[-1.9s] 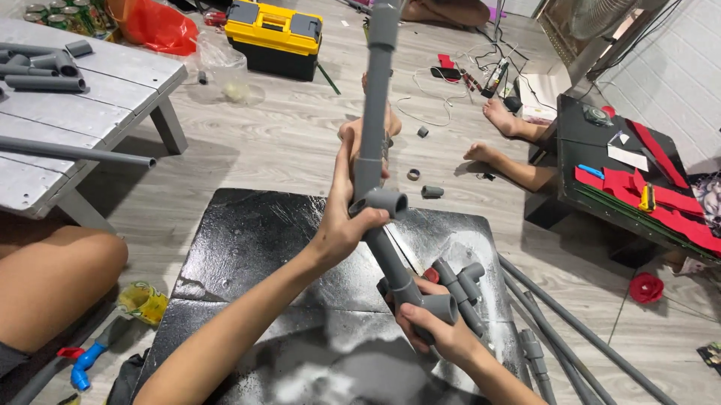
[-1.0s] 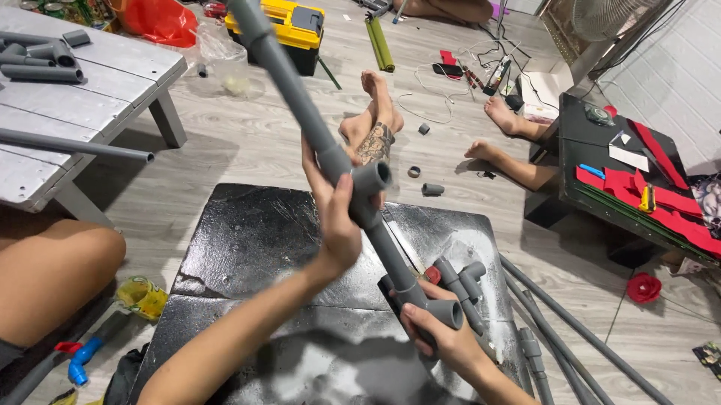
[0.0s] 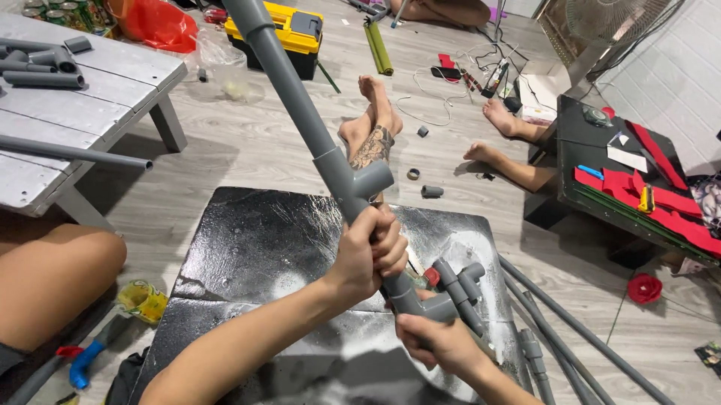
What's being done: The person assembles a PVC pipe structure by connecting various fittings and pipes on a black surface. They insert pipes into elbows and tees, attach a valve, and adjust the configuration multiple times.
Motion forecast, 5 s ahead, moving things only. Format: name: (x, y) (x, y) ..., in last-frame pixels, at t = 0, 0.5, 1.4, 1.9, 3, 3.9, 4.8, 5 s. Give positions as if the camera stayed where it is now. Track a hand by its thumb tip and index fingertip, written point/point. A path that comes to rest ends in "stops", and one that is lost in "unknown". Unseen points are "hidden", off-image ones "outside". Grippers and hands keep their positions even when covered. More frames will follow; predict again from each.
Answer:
long gray pipe with blue and red valve: (259, 39) (167, 52) (360, 39) (460, 245) (458, 289) (436, 308) (441, 317) (442, 323)
gray tee with short pipe attached: (353, 194) (330, 212) (331, 164) (319, 263) (302, 252) (317, 281) (320, 289) (327, 308)
gray tee fitting: (422, 314) (412, 320) (381, 332) (363, 339) stops
left hand: (390, 218)/(373, 235) (381, 229)/(370, 236) (354, 186)/(339, 198) (329, 276)/(295, 258) (308, 265)/(284, 223) (328, 297)/(341, 276) (336, 307)/(344, 279) (338, 327)/(345, 300)
right hand: (405, 318)/(394, 307) (401, 303)/(414, 277) (337, 398)/(359, 300) (369, 308)/(395, 271) (421, 282)/(435, 259) (413, 305)/(411, 276) (411, 314)/(410, 286) (407, 327)/(410, 294)

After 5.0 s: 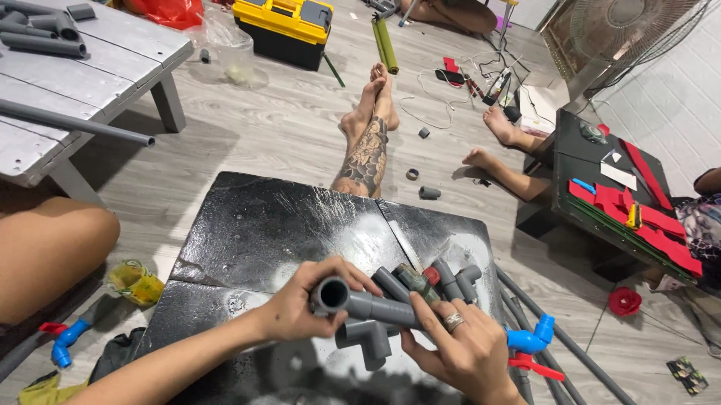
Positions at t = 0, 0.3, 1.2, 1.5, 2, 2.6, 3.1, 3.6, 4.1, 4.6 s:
gray tee with short pipe attached: (335, 301) (328, 287) (333, 285) (333, 289) (325, 279) (329, 277) (330, 285) (332, 289) (320, 291) (311, 291)
left hand: (344, 321)/(353, 294) (361, 319)/(369, 285) (360, 316)/(370, 289) (358, 319)/(370, 291) (357, 305)/(365, 280) (358, 304)/(366, 278) (359, 310)/(368, 282) (362, 314)/(371, 287) (353, 316)/(362, 287) (345, 320)/(355, 286)
right hand: (410, 325)/(415, 293) (404, 316)/(411, 285) (397, 327)/(407, 297) (397, 326)/(407, 293) (412, 289)/(436, 286) (403, 300)/(436, 289) (408, 308)/(439, 298) (409, 307)/(438, 299) (408, 308)/(437, 303) (384, 313)/(430, 298)

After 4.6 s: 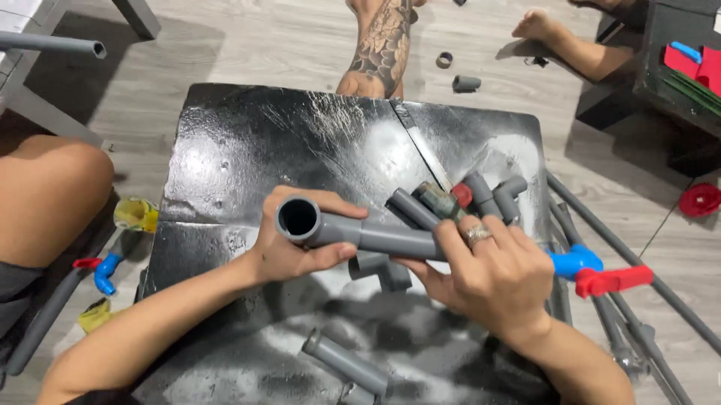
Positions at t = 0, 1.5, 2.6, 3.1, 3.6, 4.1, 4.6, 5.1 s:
long gray pipe with blue and red valve: (479, 252) (451, 219) (446, 239) (480, 217) (466, 230) (461, 236) (505, 222) (510, 229)
gray tee with short pipe attached: (310, 226) (323, 184) (320, 184) (306, 196) (301, 210) (306, 221) (345, 202) (350, 210)
left hand: (352, 255)/(361, 217) (325, 187)/(345, 174) (330, 199)/(348, 177) (324, 216)/(336, 167) (329, 225)/(346, 179) (331, 234)/(343, 194) (315, 206)/(326, 150) (318, 209)/(296, 188)
right hand: (397, 244)/(450, 225) (399, 215)/(451, 217) (421, 241)/(432, 263) (438, 216)/(447, 170) (413, 232)/(426, 185) (398, 241)/(419, 197) (429, 223)/(465, 197) (431, 229)/(472, 207)

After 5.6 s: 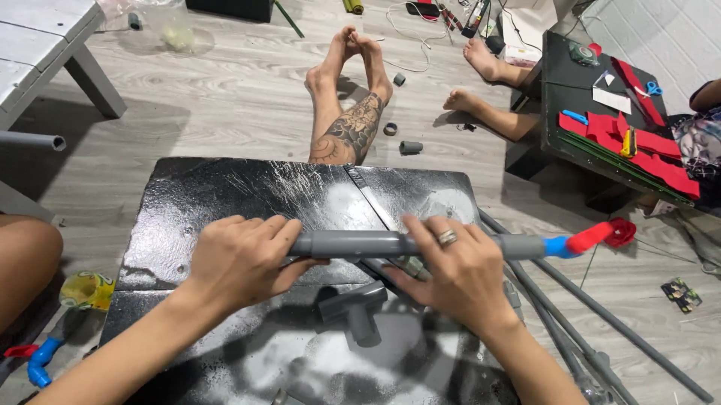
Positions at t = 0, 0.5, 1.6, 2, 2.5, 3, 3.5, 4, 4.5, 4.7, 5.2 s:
long gray pipe with blue and red valve: (484, 246) (591, 260) (642, 345) (599, 324) (525, 290) (501, 295) (501, 298) (518, 304) (544, 296) (606, 321) (588, 317)
gray tee with short pipe attached: (344, 244) (465, 212) (543, 281) (491, 291) (408, 275) (412, 272) (409, 279) (410, 292) (430, 293) (478, 257) (458, 253)
gray tee fitting: (354, 308) (354, 308) (348, 308) (311, 276) (253, 258) (252, 267) (251, 278) (265, 294) (298, 299) (351, 200) (339, 198)
left hand: (313, 258)/(286, 239) (331, 251)/(344, 240) (353, 319)/(343, 288) (323, 293)/(328, 262) (267, 268)/(260, 227) (280, 282)/(281, 248) (277, 300)/(271, 261) (290, 312)/(286, 285) (319, 319)/(315, 277) (314, 276)/(299, 212) (325, 403)/(351, 395)
right hand: (391, 262)/(406, 218) (479, 226)/(477, 201) (547, 294)/(558, 267) (492, 301)/(495, 267) (414, 294)/(405, 251) (423, 288)/(418, 250) (419, 301)/(412, 260) (417, 307)/(407, 271) (432, 304)/(427, 272) (495, 264)/(495, 238) (469, 259)/(472, 235)

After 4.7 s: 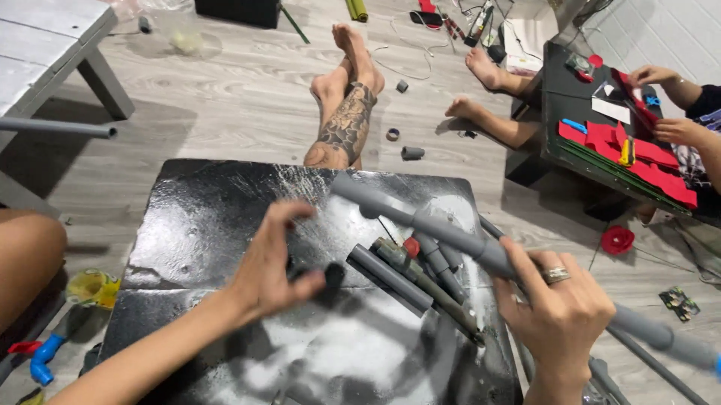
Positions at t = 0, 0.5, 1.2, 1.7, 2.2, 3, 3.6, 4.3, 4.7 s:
long gray pipe with blue and red valve: (620, 318) (601, 315) (572, 304) (555, 303) (537, 299) (524, 300) (533, 305) (552, 296) (553, 299)
gray tee with short pipe attached: (490, 255) (470, 251) (460, 258) (452, 251) (439, 252) (439, 253) (441, 260) stops
gray tee fitting: (366, 198) (353, 196) (339, 213) (337, 197) (331, 208) (332, 206) (331, 215) (338, 223) (335, 224)
short gray pipe with collared end: hidden hidden (306, 308) (315, 288) (315, 258) (295, 244) (303, 250) (307, 258) (310, 254)
left hand: (331, 271)/(315, 209) (337, 399)/(363, 392) (356, 340)/(373, 335) (323, 280)/(337, 270) (317, 261)/(314, 241) (314, 251)/(316, 220) (316, 254)/(324, 226) (319, 263)/(334, 240) (317, 257)/(332, 230)
right hand: (507, 263)/(507, 237) (481, 258)/(485, 233) (466, 266)/(468, 236) (457, 258)/(461, 230) (446, 261)/(446, 233) (435, 264)/(447, 234) (442, 271)/(448, 241) (460, 271)/(458, 233) (460, 277)/(452, 237)

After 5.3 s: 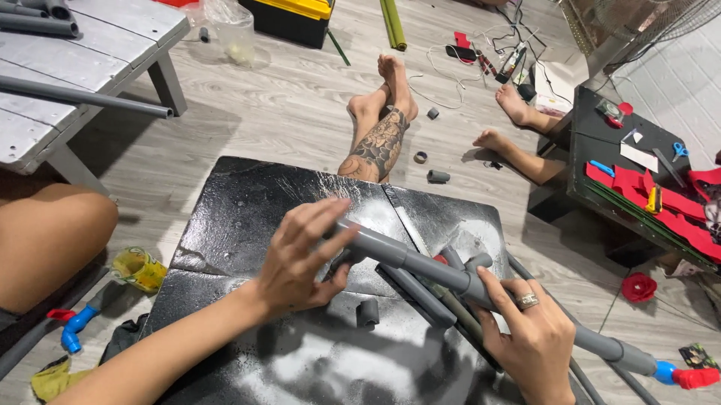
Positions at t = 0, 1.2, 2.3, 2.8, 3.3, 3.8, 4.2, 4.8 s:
long gray pipe with blue and red valve: (586, 339) (594, 336) (599, 335) (600, 337) (605, 326) (613, 338) (617, 334) (492, 28)
gray tee with short pipe attached: (475, 288) (468, 279) (473, 281) (470, 279) (469, 292) (468, 298) (465, 296) (382, 135)
gray tee fitting: (366, 243) (350, 233) (352, 234) (353, 232) (337, 262) (335, 266) (338, 267) (295, 219)
short gray pipe with collared end: (342, 267) (336, 263) (342, 262) (344, 260) hidden hidden hidden (343, 250)
left hand: (355, 259)/(358, 225) (350, 251)/(355, 223) (352, 251)/(358, 224) (352, 253)/(360, 221) (340, 271)/(339, 239) (341, 280)/(338, 254) (343, 279)/(338, 255) (323, 233)/(311, 231)
right hand: (488, 309)/(481, 266) (469, 296)/(474, 270) (471, 295)/(471, 268) (474, 297)/(472, 267) (471, 288)/(461, 279) (472, 290)/(465, 284) (471, 294)/(464, 283) (442, 304)/(440, 289)

